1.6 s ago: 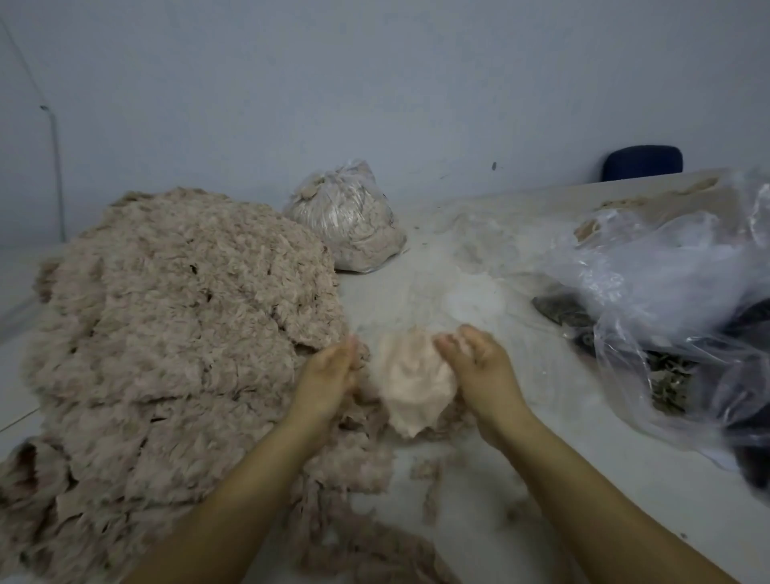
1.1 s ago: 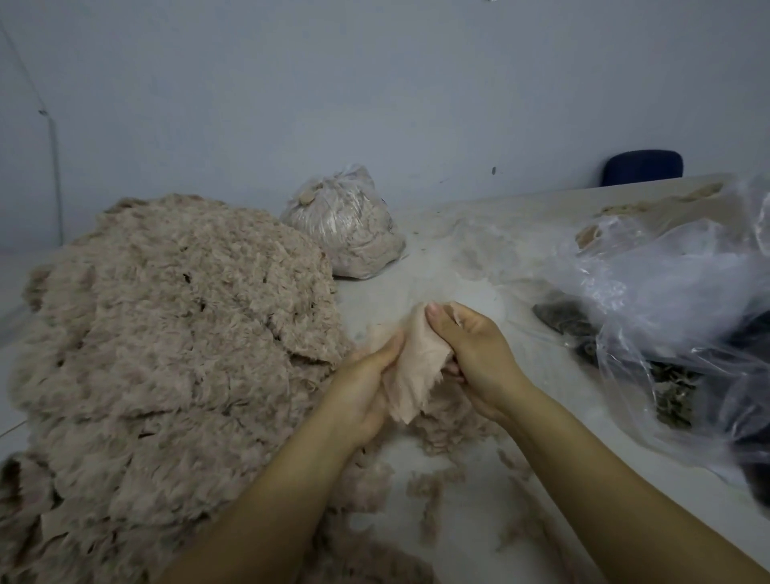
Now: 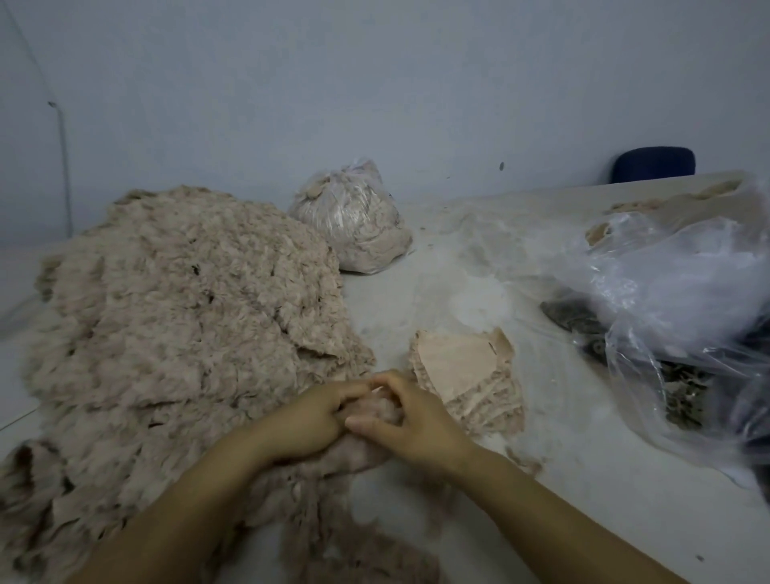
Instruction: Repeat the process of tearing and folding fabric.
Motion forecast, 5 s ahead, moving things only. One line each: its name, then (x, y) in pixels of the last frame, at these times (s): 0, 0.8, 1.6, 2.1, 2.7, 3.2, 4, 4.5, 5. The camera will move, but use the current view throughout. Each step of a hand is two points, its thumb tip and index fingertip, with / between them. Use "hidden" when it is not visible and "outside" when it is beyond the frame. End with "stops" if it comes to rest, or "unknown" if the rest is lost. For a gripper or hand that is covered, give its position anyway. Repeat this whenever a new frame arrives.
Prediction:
beige fabric piece: (365, 419) (422, 369) (376, 372) (401, 350) (454, 356) (444, 365) stops
tattered beige faux fur sheet: (319, 470) (334, 442) (341, 464) (341, 464) (341, 464) (341, 464) (328, 496) (325, 469) (290, 497)
small beige fur scrap: (436, 508) (436, 508) (436, 508) (436, 508) (436, 508) (436, 508) (454, 499) hidden hidden
left hand: (375, 409)/(382, 413) (358, 373)/(341, 405) (356, 335)/(366, 338) (385, 352)/(406, 339) (444, 376)/(427, 340) (417, 380)/(405, 353) (364, 462)/(363, 409) (323, 403)/(334, 395) (341, 450)/(345, 392)
right hand: (347, 416)/(357, 395) (452, 313)/(455, 328) (412, 406)/(393, 410) (413, 345)/(418, 356) (475, 330)/(481, 329) (456, 357)/(453, 352) (453, 475)/(449, 494) (343, 420)/(349, 387) (337, 436)/(360, 435)

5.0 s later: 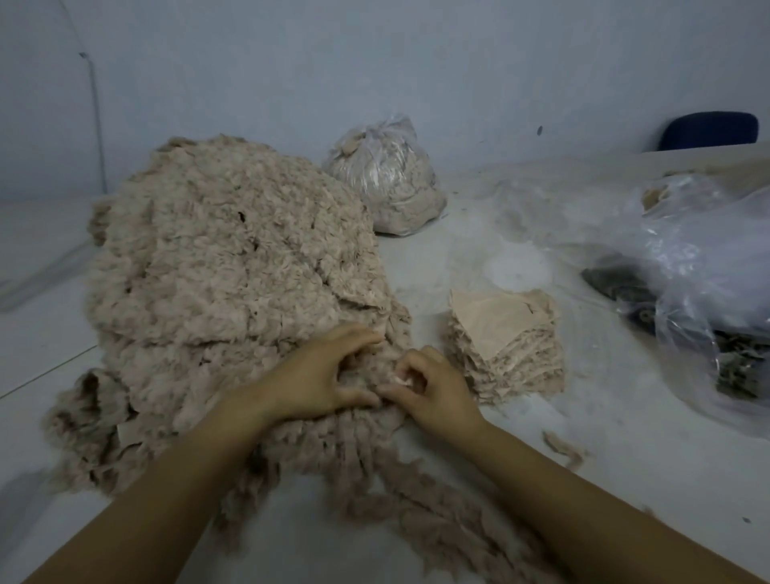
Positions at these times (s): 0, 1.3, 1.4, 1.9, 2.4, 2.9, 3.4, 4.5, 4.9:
beige fabric piece: (379, 374) (420, 362) (425, 357) (461, 370) (453, 413) (443, 428) (444, 426) (435, 392) (459, 426)
tattered beige faux fur sheet: (349, 427) (435, 504) stops
left hand: (385, 396)/(387, 343) (395, 345)/(407, 343) (393, 345)/(407, 350) (433, 346)/(455, 364) (475, 353)/(478, 360) (472, 395)/(465, 402) (451, 390)/(462, 399) (419, 343)/(429, 350) (451, 363)/(459, 374)
right hand: (379, 384)/(402, 384) (458, 329)/(479, 345) (469, 330)/(490, 344) (477, 327)/(487, 327) (462, 343)/(466, 360) (448, 361)/(455, 381) (482, 347)/(484, 376) (447, 389)/(463, 407) (453, 382)/(459, 400)

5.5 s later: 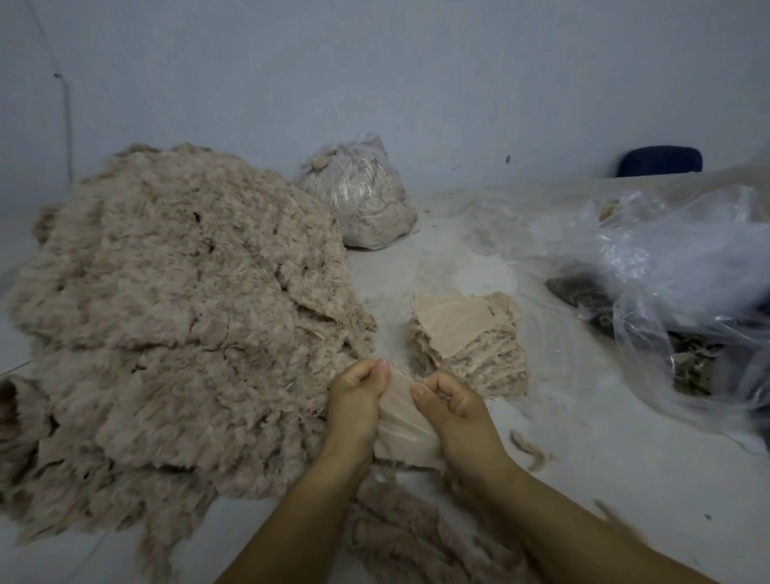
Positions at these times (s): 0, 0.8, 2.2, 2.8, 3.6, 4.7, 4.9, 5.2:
beige fabric piece: (403, 421) (407, 422) (446, 330) (449, 319) stops
beige fabric piece: hidden hidden hidden hidden hidden (367, 392) (387, 422) (401, 415)
tattered beige faux fur sheet: (385, 512) (385, 512) (385, 512) (380, 417) (372, 436) (363, 443) (363, 465) (353, 426)
left hand: (385, 363)/(394, 384) (360, 339)/(382, 369) (415, 275)/(405, 290) (370, 363)/(381, 358) (387, 388)/(381, 350) (362, 403)/(365, 398) (382, 420)/(383, 418) (339, 405)/(358, 371)
right hand: (412, 385)/(424, 409) (417, 384)/(425, 407) (450, 274)/(463, 279) (502, 329)/(503, 354) (405, 440)/(410, 430) (380, 408)/(378, 384) (385, 417)/(365, 401) (407, 384)/(411, 416)

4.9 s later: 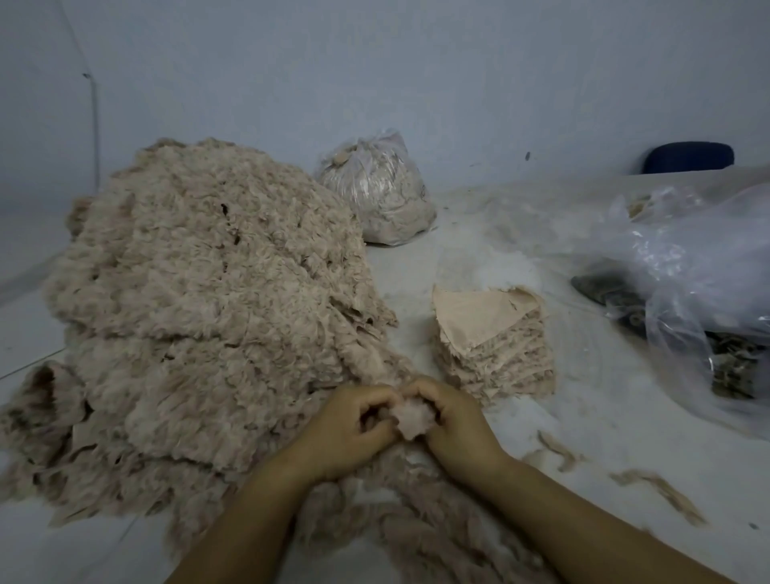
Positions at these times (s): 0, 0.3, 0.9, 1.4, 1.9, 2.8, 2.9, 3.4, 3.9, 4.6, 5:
beige fabric piece: (411, 417) (428, 409) (398, 373) (412, 402) (413, 402) (434, 385) (431, 388) (399, 404) (396, 384) (424, 403) (476, 298)
tattered beige faux fur sheet: (391, 458) (378, 419) (406, 470) stops
left hand: (408, 414)/(408, 412) (362, 399)/(381, 365) (376, 359)/(400, 358) (385, 367)/(408, 369) (385, 358)/(398, 377) (390, 346)/(428, 386) (417, 373)/(433, 388) (391, 357)/(406, 361) (368, 348)/(391, 351) (428, 379)/(427, 375) (442, 272)/(426, 272)
right hand: (408, 411)/(389, 394) (435, 378)/(437, 411) (426, 388)/(412, 376) (419, 379)/(403, 377) (427, 375)/(411, 372) (441, 367)/(426, 355) (432, 372)/(420, 358) (419, 380)/(427, 405) (444, 365)/(452, 394) (455, 342)/(457, 366) (524, 260)/(535, 269)

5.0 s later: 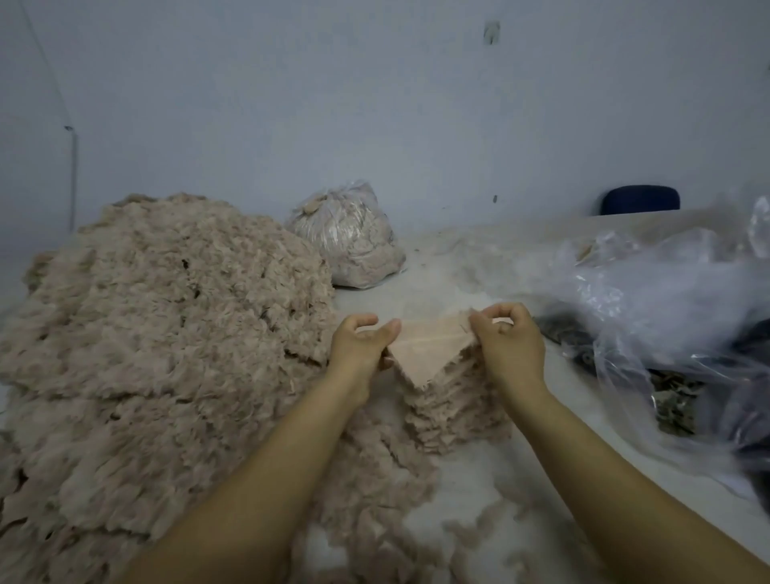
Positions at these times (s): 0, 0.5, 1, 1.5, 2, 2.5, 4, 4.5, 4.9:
beige fabric piece: (430, 346) (435, 377) (437, 369) (409, 339) (417, 330) stops
beige fabric piece: hidden hidden hidden hidden hidden (346, 455) (422, 367) (395, 407) (388, 384)
stack of beige fabric pieces: (451, 403) (451, 403) (445, 404) (408, 374) (428, 362) stops
tattered beige faux fur sheet: (373, 464) (373, 464) (373, 464) (339, 459) (326, 503) (299, 511) (315, 454) (363, 495) (363, 495)
left hand: (398, 320)/(383, 320) (426, 359)/(418, 345) (412, 358)/(405, 346) (335, 418)/(345, 414) (315, 516)/(332, 451) (342, 473)/(338, 453) (318, 459)/(314, 479) (402, 372)/(404, 391) (381, 369)/(396, 380)
right hand: (472, 308)/(482, 317) (448, 367)/(437, 354) (440, 443)/(448, 359) (412, 394)/(419, 331) (377, 500)/(368, 489) (352, 452)/(370, 469) (448, 327)/(434, 320) (424, 347)/(386, 363) (430, 336)/(425, 370)

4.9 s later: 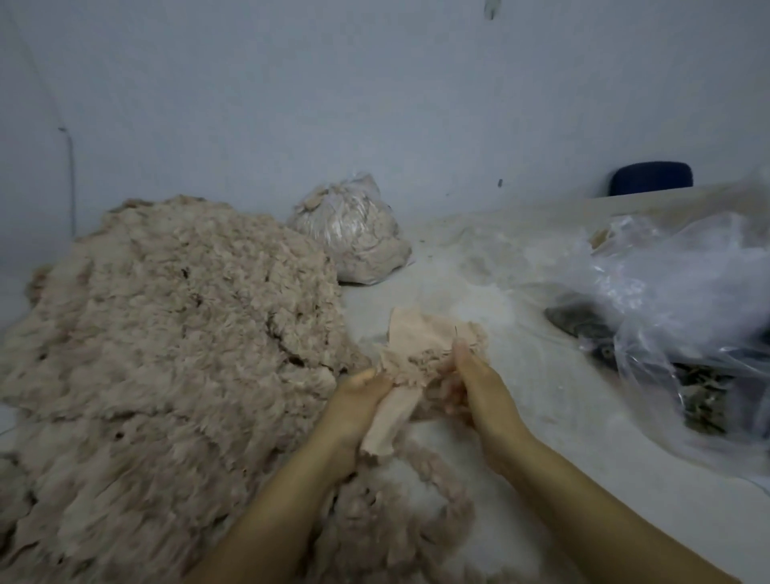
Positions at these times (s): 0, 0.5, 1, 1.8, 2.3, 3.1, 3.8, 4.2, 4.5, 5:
beige fabric piece: (403, 391) (405, 379) (434, 335) (421, 336) stops
tattered beige faux fur sheet: (379, 500) (379, 500) (379, 500) (392, 459) (384, 450) (421, 483) (375, 465) (374, 451) (377, 450) (407, 457)
left hand: (395, 375)/(411, 387) (383, 350)/(392, 348) (402, 300)/(391, 307) (395, 415)/(400, 420) (348, 379)/(359, 388) (434, 424)/(424, 434) (367, 414)/(353, 379) (371, 382)/(376, 406) (369, 382)/(387, 398) (410, 449)/(415, 397)
right hand: (444, 339)/(441, 375) (440, 353)/(439, 373) (476, 308)/(470, 311) (421, 398)/(434, 430) (408, 420)/(414, 430) (411, 395)/(389, 433) (420, 417)/(415, 415) (370, 459)/(404, 408) (404, 426)/(388, 422) (427, 395)/(431, 405)

